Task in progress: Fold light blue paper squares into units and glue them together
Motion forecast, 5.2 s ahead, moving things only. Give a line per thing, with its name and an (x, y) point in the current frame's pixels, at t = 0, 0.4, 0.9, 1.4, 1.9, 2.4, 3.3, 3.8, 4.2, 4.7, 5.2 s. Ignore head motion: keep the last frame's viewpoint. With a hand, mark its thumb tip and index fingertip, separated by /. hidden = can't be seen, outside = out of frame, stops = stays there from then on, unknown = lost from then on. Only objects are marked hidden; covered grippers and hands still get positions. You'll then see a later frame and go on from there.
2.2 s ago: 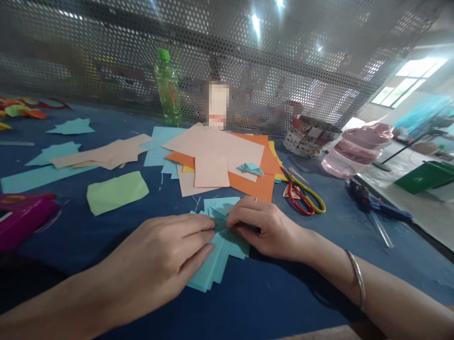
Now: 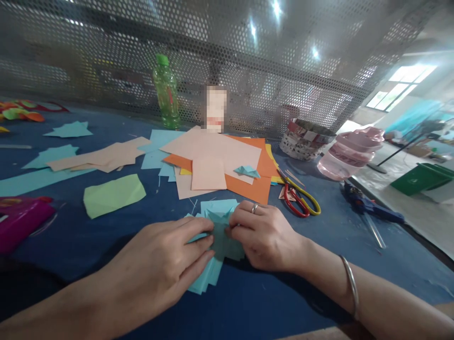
light blue folded paper unit: (220, 224) (219, 221) (221, 216) (221, 219) (221, 219) (221, 218) (223, 217) (223, 219) (223, 221) (223, 221) (226, 214)
left hand: (212, 244)/(213, 251) (210, 245)/(217, 246) (208, 239)/(219, 229) (208, 242)/(217, 241) (211, 241)/(218, 240) (214, 245)/(217, 248) (213, 244)/(221, 242) (211, 247)/(219, 246) (212, 247)/(217, 246) (217, 247)/(220, 245) (209, 241)/(222, 230)
right hand: (237, 228)/(235, 240) (247, 216)/(225, 218) (230, 226)/(225, 231) (235, 227)/(225, 236) (237, 228)/(229, 242) (236, 229)/(228, 239) (233, 232)/(233, 243) (243, 241)/(241, 249) (243, 242)/(242, 249) (249, 228)/(232, 234) (248, 217)/(236, 224)

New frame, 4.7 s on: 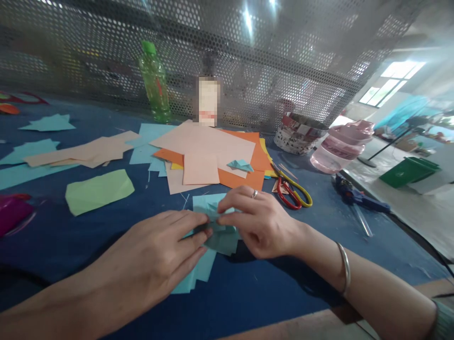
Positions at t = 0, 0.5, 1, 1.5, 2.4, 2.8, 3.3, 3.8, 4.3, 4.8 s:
left hand: (207, 241)/(212, 238) (200, 235)/(214, 224) (201, 231)/(208, 230) (200, 233)/(209, 236) (201, 243)/(206, 247) (201, 245)/(209, 246) (202, 247)/(207, 248) (203, 245)/(208, 248) (202, 249)/(207, 249) (203, 245)/(205, 252)
right hand: (240, 221)/(223, 227) (241, 211)/(229, 217) (221, 226)/(215, 229) (222, 222)/(212, 232) (222, 224)/(217, 236) (221, 224)/(213, 230) (222, 224)/(216, 235) (221, 227)/(218, 238) (220, 229)/(227, 238) (220, 234)/(219, 243)

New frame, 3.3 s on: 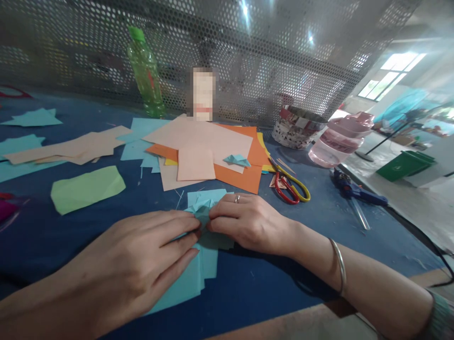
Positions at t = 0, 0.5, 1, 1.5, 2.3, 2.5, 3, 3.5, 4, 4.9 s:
light blue folded paper unit: (203, 212) (203, 212) (204, 211) (201, 211) (207, 216) (203, 218) (202, 213) (200, 227) (196, 221) (197, 219)
left hand: (195, 245)/(201, 246) (196, 243)/(203, 246) (196, 247)/(202, 246) (196, 244)/(200, 249) (194, 240)/(202, 243) (188, 224)/(201, 224) (181, 212)/(194, 207) (173, 230)/(198, 232) (184, 220)/(181, 235) (189, 217)/(179, 222)
right hand: (217, 221)/(212, 232) (216, 224)/(214, 235) (215, 226)/(223, 235) (215, 231)/(215, 240) (218, 201)/(220, 210) (215, 212)/(219, 213) (213, 209)/(216, 216) (210, 229)/(215, 241) (208, 222)/(205, 219) (208, 226)/(203, 213)

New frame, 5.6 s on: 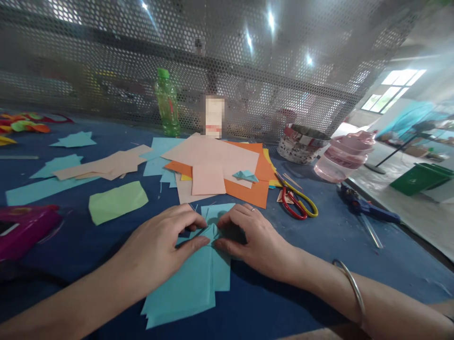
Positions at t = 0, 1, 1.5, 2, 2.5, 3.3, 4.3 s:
left hand: (210, 236)/(203, 232) (208, 232)/(213, 238) (207, 229)/(214, 235) (204, 223)/(206, 230) (203, 222)/(203, 228) (205, 228)/(205, 237) (210, 237)/(198, 251)
right hand: (217, 243)/(220, 234) (217, 238)/(219, 234) (217, 238)/(219, 235) (219, 237)/(222, 235) (220, 234)/(223, 234) (216, 240)/(215, 225) (218, 234)/(226, 244)

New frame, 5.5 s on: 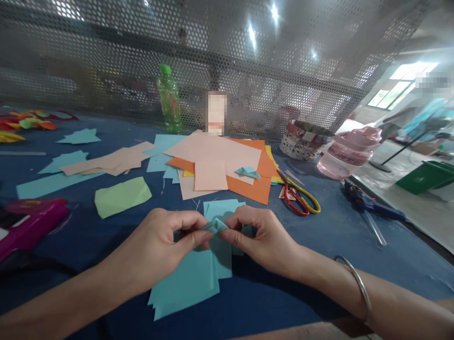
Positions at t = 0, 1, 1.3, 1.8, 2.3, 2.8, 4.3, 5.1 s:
light blue folded paper unit: (216, 226) (217, 234) (216, 231) (214, 226) (211, 233) (213, 233) (214, 236) (214, 238)
left hand: (212, 231)/(207, 245) (210, 237)/(193, 261) (209, 231)/(194, 255) (207, 224)/(183, 247) (207, 218)/(190, 234) (205, 232)/(203, 235) (203, 229)/(207, 243) (200, 233)/(209, 247)
right hand: (218, 232)/(226, 242) (217, 241)/(235, 248) (221, 236)/(226, 243) (223, 230)/(223, 231) (221, 238)/(219, 228) (224, 240)/(218, 230) (228, 232)/(220, 241) (231, 235)/(219, 245)

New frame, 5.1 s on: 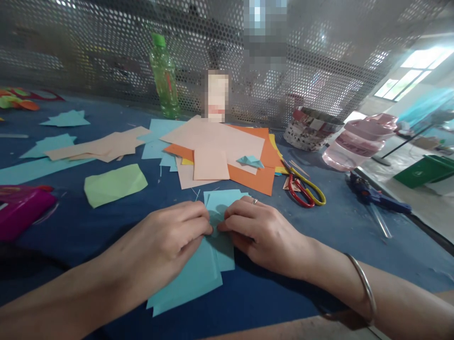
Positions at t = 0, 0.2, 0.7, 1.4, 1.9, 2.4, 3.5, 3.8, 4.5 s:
light blue folded paper unit: (215, 230) (215, 230) (215, 225) (215, 225) (214, 230) (213, 232) (217, 226) (221, 223) (214, 224)
left hand: (200, 224)/(210, 239) (199, 226)/(209, 240) (206, 221)/(211, 228) (206, 219)/(208, 229) (204, 223)/(200, 243) (200, 226)/(202, 245) (192, 234)/(197, 251) (201, 240)/(210, 252) (190, 243)/(207, 255)
right hand: (232, 226)/(220, 236) (231, 228)/(220, 237) (227, 222)/(221, 228) (224, 223)/(221, 228) (228, 227)/(218, 236) (226, 229)/(222, 240) (238, 235)/(236, 245) (236, 234)/(235, 244) (224, 233)/(231, 244)

